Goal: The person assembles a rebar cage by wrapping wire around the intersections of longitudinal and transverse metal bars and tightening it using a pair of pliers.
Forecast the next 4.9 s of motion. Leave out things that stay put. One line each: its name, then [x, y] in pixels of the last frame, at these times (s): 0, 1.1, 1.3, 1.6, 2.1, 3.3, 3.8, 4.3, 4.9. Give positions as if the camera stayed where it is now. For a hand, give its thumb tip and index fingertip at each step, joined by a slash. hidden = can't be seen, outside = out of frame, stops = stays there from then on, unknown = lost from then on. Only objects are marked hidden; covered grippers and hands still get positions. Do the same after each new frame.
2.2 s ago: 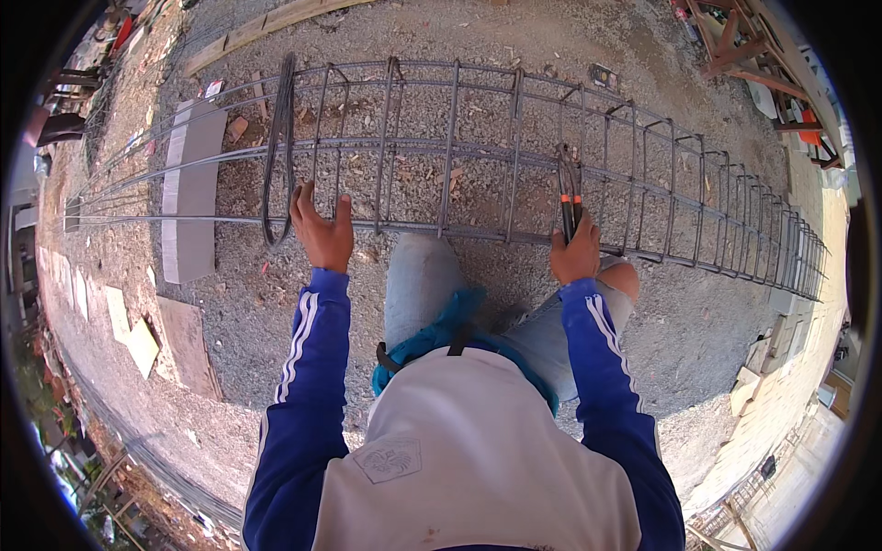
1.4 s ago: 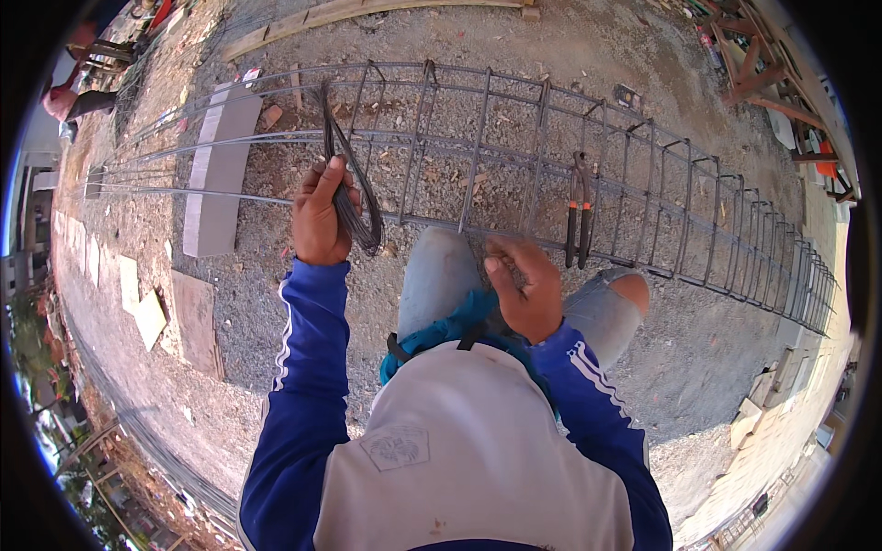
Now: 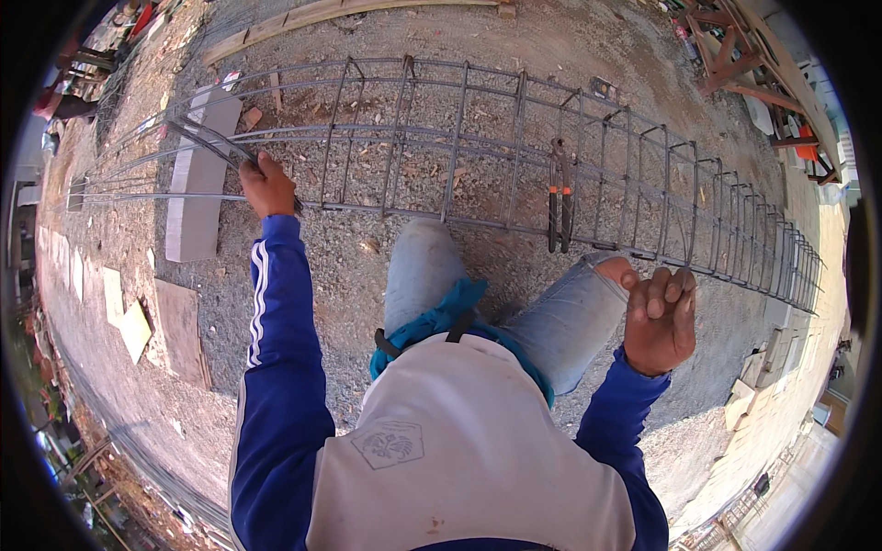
coil of dark tie wire: [234, 156] [274, 148] stops
thin strand of tie wire: [617, 282] [574, 309] [512, 321] [518, 302] [522, 298] [535, 159] [534, 167] [529, 169] [514, 149]
left hand: [261, 157]/[263, 163] [359, 205]/[351, 189] [457, 209]/[471, 201] [462, 165]/[473, 146] [482, 184]/[473, 141] [547, 176]/[520, 166] [537, 176]/[544, 178] [528, 171]/[536, 175] [492, 129]/[498, 130]
right hand: [689, 300]/[676, 291] [578, 326]/[581, 316] [538, 349]/[537, 342] [557, 381]/[556, 378] [560, 384]/[562, 375] [550, 151]/[542, 143] [546, 152]/[548, 150] [535, 154]/[539, 157] [520, 149]/[525, 155]

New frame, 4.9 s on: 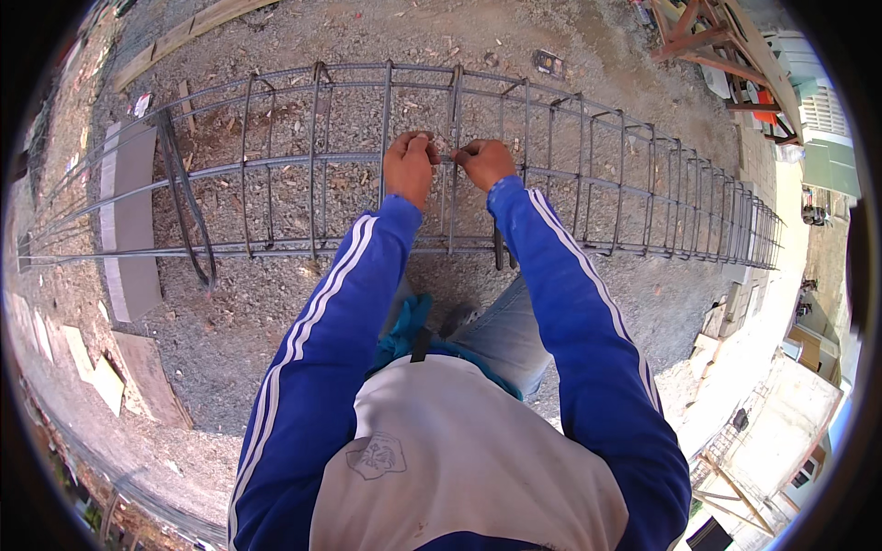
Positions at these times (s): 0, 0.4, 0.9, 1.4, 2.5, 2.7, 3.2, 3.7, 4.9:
pliers with orange and black handles: [500, 240] [500, 240] [500, 240] [500, 240] [500, 240] [500, 240] [500, 240] [500, 240] [500, 179]
thin strand of tie wire: [448, 154] [453, 154] [456, 160] [454, 159] [467, 151] [471, 159] [517, 245] [563, 310] [525, 254]
left hand: [420, 138]/[427, 135] [436, 168]/[447, 138] [465, 118]/[446, 146] [446, 163]/[445, 149] [463, 190]/[457, 161] [462, 188]/[454, 157] [458, 191]/[452, 166] [489, 199]/[505, 202] [495, 201]/[504, 205]
right hand: [454, 154]/[461, 156] [455, 156]/[461, 157] [453, 174]/[463, 159] [458, 155]/[469, 162] [463, 144]/[485, 155] [469, 153]/[484, 169] [526, 249]/[528, 248] [582, 325]/[582, 324] [534, 195]/[533, 171]

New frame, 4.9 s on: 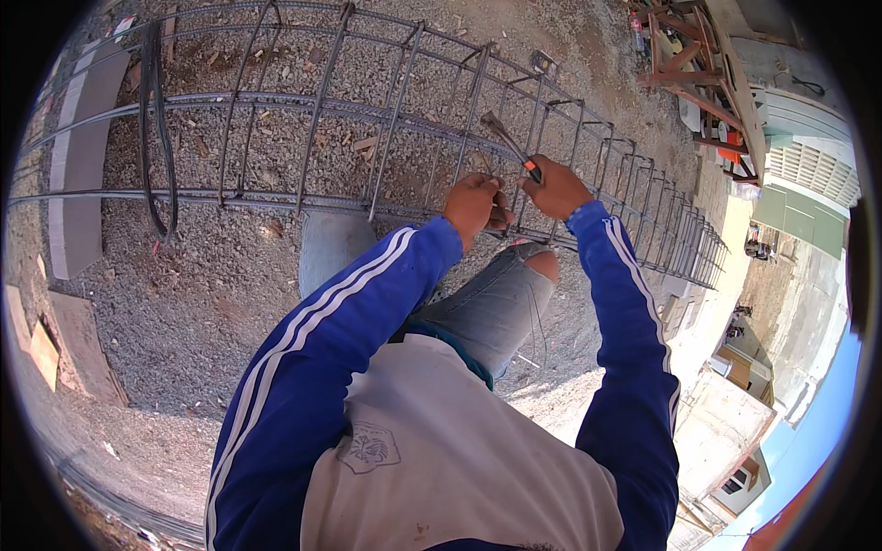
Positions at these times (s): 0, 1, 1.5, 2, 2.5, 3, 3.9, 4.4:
pliers with orange and black handles: [526, 161] [530, 129] [514, 179] [522, 181] [523, 176] [524, 175] [519, 176] [523, 166]
left hand: [495, 182]/[502, 187] [503, 180]/[510, 186] [489, 177]/[499, 186] [508, 142]/[521, 154] [521, 144]/[522, 163] [503, 131]/[514, 147] [516, 149]/[508, 166] [510, 133]/[519, 149]
right hand: [529, 183]/[529, 161] [538, 135]/[521, 110] [513, 197]/[525, 197] [520, 205]/[526, 201] [550, 211]/[541, 209] [550, 198]/[528, 206] [535, 207]/[546, 197] [542, 215]/[553, 196]

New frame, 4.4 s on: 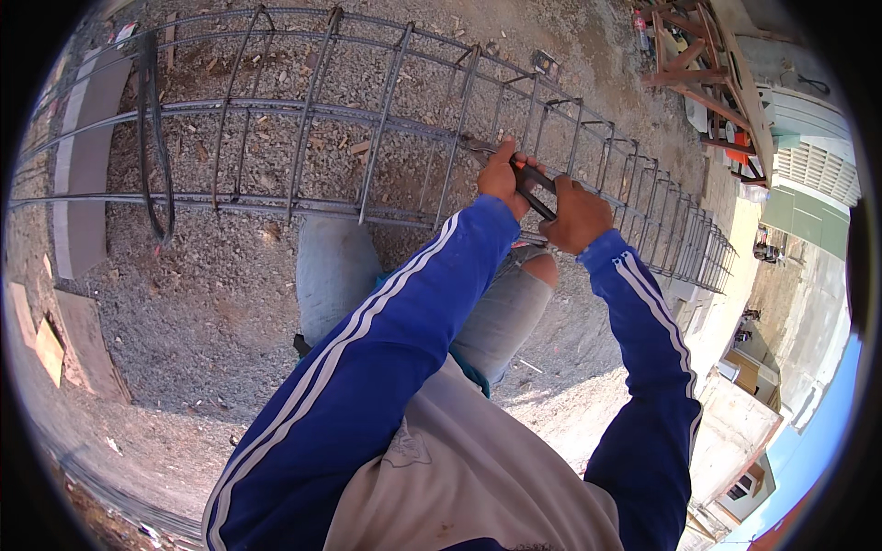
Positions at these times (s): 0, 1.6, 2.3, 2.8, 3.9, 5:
pliers with orange and black handles: [521, 169] [468, 219] [491, 200] stops
thin strand of tie wire: hidden hidden hidden [363, 355] [439, 351] [436, 356]
left hand: [508, 136]/[517, 153] [377, 179]/[370, 174] [362, 207]/[360, 188] [367, 203]/[366, 187] [340, 178]/[350, 185] [372, 194]/[367, 187]
right hand: [539, 220]/[552, 201] [449, 260]/[453, 248] [431, 282]/[442, 259] [365, 365]/[354, 356] [448, 371]/[454, 360] [450, 398]/[458, 392]

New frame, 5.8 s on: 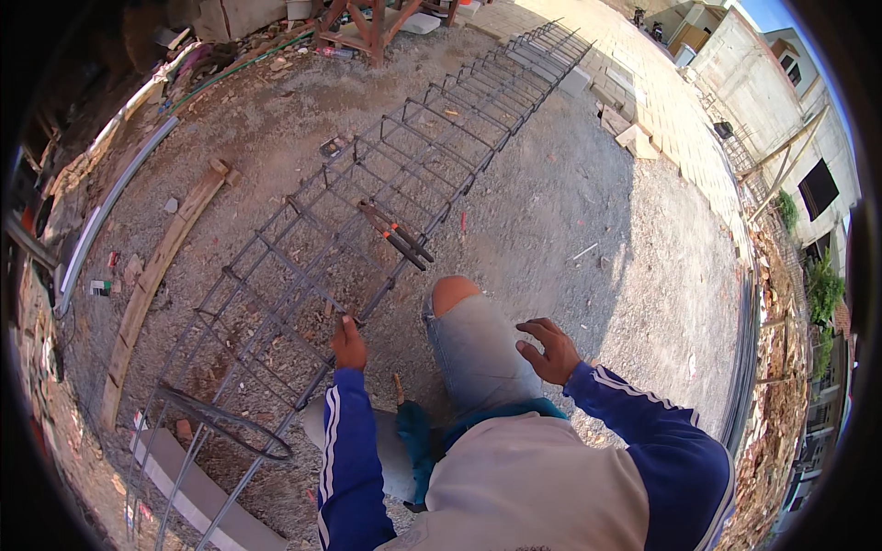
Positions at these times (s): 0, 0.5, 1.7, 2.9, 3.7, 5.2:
thin strand of tie wire: [469, 331] [390, 370] [410, 354] [420, 313] [423, 316] [366, 317]
left hand: [346, 316]/[353, 314] [355, 357]/[369, 342] [385, 347]/[381, 337] [318, 344]/[304, 352] [322, 351]/[308, 356] [365, 335]/[373, 325]
right hand: [521, 347]/[523, 327] [391, 381]/[384, 375] [423, 361]/[422, 365] [420, 313]/[423, 314] [424, 316]/[424, 317] [376, 298]/[362, 303]

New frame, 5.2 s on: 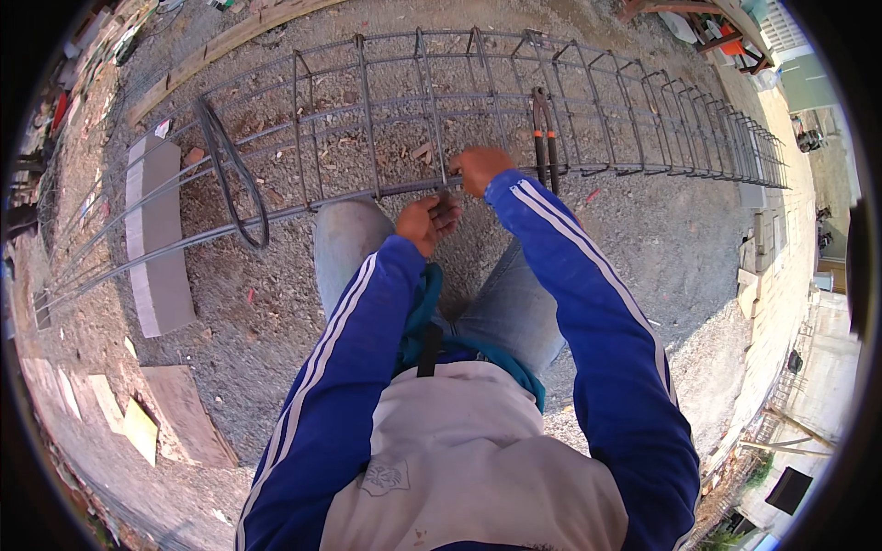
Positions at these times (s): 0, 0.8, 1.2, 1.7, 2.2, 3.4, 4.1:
thin strand of tie wire: [452, 183] [453, 192] [455, 189] [441, 178] [447, 183] [455, 206] [453, 192]
left hand: [433, 198]/[447, 197] [451, 199]/[459, 196] [452, 207]/[456, 206] [432, 173]/[425, 171] [443, 182]/[437, 172] [449, 188]/[442, 179] [438, 177]/[446, 173]
right hand: [474, 177]/[456, 170] [459, 176]/[458, 170] [459, 172]/[460, 170] [444, 186]/[449, 179] [448, 182]/[454, 181] [459, 223]/[458, 211] [457, 200]/[449, 200]

